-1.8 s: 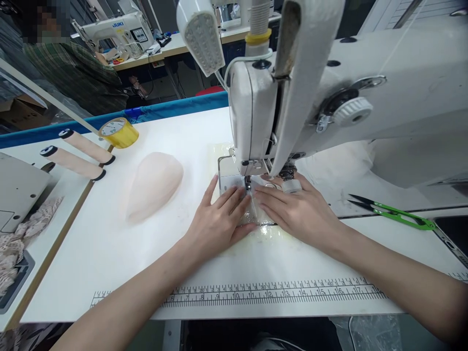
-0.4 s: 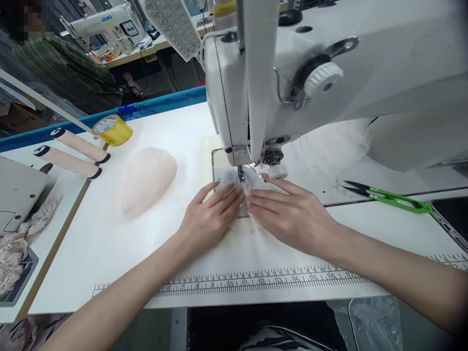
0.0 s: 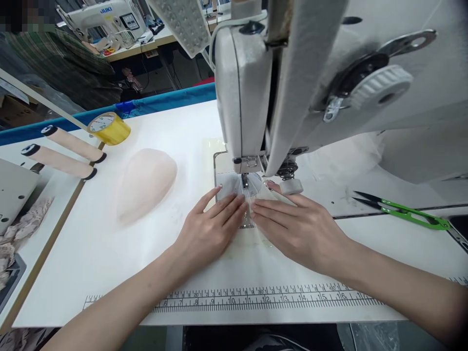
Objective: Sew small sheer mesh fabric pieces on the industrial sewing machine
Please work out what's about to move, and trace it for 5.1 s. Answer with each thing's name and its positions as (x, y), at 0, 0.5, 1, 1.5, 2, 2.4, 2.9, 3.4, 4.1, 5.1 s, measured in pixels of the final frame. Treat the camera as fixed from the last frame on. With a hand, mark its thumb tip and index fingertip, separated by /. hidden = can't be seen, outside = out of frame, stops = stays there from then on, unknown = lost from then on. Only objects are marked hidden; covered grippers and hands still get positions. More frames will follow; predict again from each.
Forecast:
sheer pale pink mesh piece: (246, 199) (247, 198) (246, 195) (247, 194) (245, 197) (245, 196) (245, 197) (241, 206) (240, 226) (249, 234)
left hand: (239, 219)/(251, 205) (240, 216)/(253, 202) (239, 216)/(250, 204) (246, 227)/(251, 207) (245, 216)/(248, 194) (244, 217)/(245, 197) (243, 208)/(244, 188) (250, 236)/(245, 216) (228, 207)/(227, 211) (248, 228)/(253, 224)
right hand: (265, 215)/(251, 217) (267, 211)/(252, 214) (266, 208)/(252, 208) (263, 210)/(251, 207) (268, 197)/(251, 191) (273, 198)/(250, 194) (274, 194)/(253, 186) (268, 207)/(243, 200) (260, 224)/(251, 234) (258, 221)/(252, 228)

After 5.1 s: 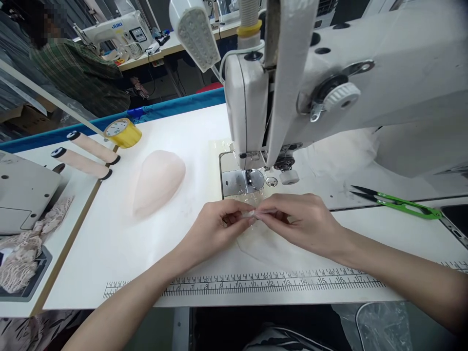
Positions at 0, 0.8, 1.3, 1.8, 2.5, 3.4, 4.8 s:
sheer pale pink mesh piece: (254, 222) (252, 223) (253, 222) (253, 222) (253, 222) (253, 223) (254, 208)
left hand: (253, 218)/(258, 215) (248, 217)/(253, 216) (247, 213)/(252, 214) (246, 214)/(248, 220) (246, 214)/(253, 213) (247, 215)/(246, 220) (251, 214)/(257, 209)
right hand: (262, 211)/(257, 217) (264, 214)/(260, 219) (261, 214)/(257, 211) (261, 214)/(259, 213) (262, 214)/(257, 210) (264, 215)/(260, 218) (258, 194)/(259, 198)

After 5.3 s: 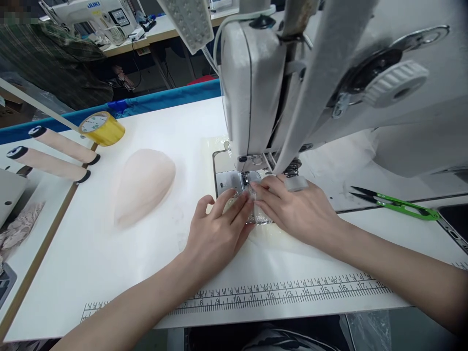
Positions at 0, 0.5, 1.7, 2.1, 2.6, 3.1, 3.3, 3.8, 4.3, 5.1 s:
sheer pale pink mesh piece: (252, 205) (252, 201) (254, 207) (258, 196) (253, 203) (251, 200) (250, 198) stops
left hand: (251, 218)/(254, 201) (250, 211)/(253, 196) (249, 214)/(256, 199) (246, 190)/(250, 201) (250, 222)/(256, 203) (253, 223)/(254, 198) (251, 216)/(252, 191) (251, 219)/(252, 200) (247, 213)/(249, 196) (246, 208)/(248, 190)
right hand: (259, 197)/(255, 185) (260, 192)/(258, 183) (267, 218)/(266, 218) (262, 200)/(262, 197) (271, 203)/(261, 210) (273, 197)/(259, 206) (269, 194)/(256, 197) (272, 201)/(253, 194) (272, 198)/(252, 190) (268, 197)/(253, 185)

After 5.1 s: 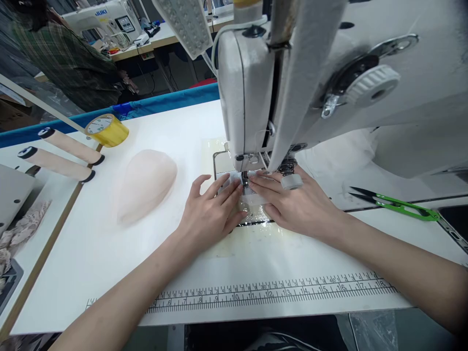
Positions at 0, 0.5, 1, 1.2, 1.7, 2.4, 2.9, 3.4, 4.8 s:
sheer pale pink mesh piece: (247, 195) (252, 189) (249, 187) (234, 194) (245, 194) (249, 195) (248, 192) (247, 193) (244, 189)
left hand: (245, 207)/(247, 190) (249, 213)/(256, 194) (241, 208)/(238, 186) (221, 189)/(223, 175) (246, 205)/(248, 191) (257, 215)/(249, 189) (253, 213)/(250, 189) (243, 199)/(247, 188) (241, 208)/(249, 193)
right hand: (266, 196)/(252, 184) (270, 186)/(259, 185) (286, 187)/(266, 188) (279, 201)/(252, 202) (276, 205)/(251, 207) (275, 193)/(260, 193) (273, 194)/(255, 188) (255, 188)/(252, 189) (258, 208)/(249, 200)

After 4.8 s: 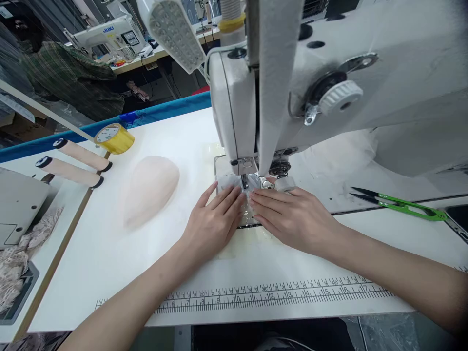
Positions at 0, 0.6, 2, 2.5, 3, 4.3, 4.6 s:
sheer pale pink mesh piece: (244, 192) (239, 189) (232, 187) (132, 348) (135, 190) (148, 194) (148, 194)
sheer pale pink mesh piece: hidden hidden hidden hidden hidden (320, 163) (328, 158)
left hand: (241, 211)/(249, 196) (245, 219)/(249, 203) (216, 193)/(222, 184) outside/(118, 331) (121, 167)/(130, 169) (277, 246)/(288, 226) (345, 202)/(341, 191)
right hand: (257, 210)/(249, 203) (256, 208)/(252, 199) (262, 198)/(254, 188) (144, 318)/(166, 319) (134, 155)/(149, 161) (384, 168)/(346, 159) (365, 153)/(348, 156)

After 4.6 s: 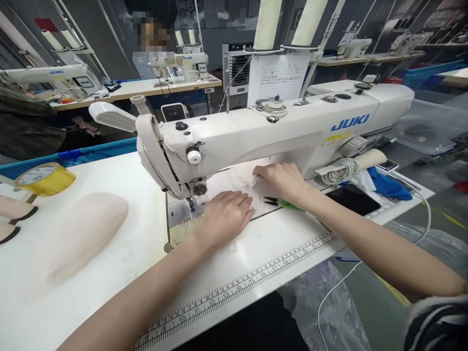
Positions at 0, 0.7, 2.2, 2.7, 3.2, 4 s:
sheer pale pink mesh piece: (245, 179) (257, 267) (179, 276) (179, 283) (191, 258) (187, 247)
left hand: (251, 207)/(251, 201) (237, 203)/(240, 201) (159, 251)/(162, 271) (178, 251)/(169, 253) (187, 235)/(187, 236) (181, 235)/(187, 231)
right hand: (262, 175)/(257, 177) (238, 278)/(263, 274) (200, 254)/(201, 253) (179, 251)/(184, 255) (190, 234)/(193, 238) (193, 233)/(188, 232)

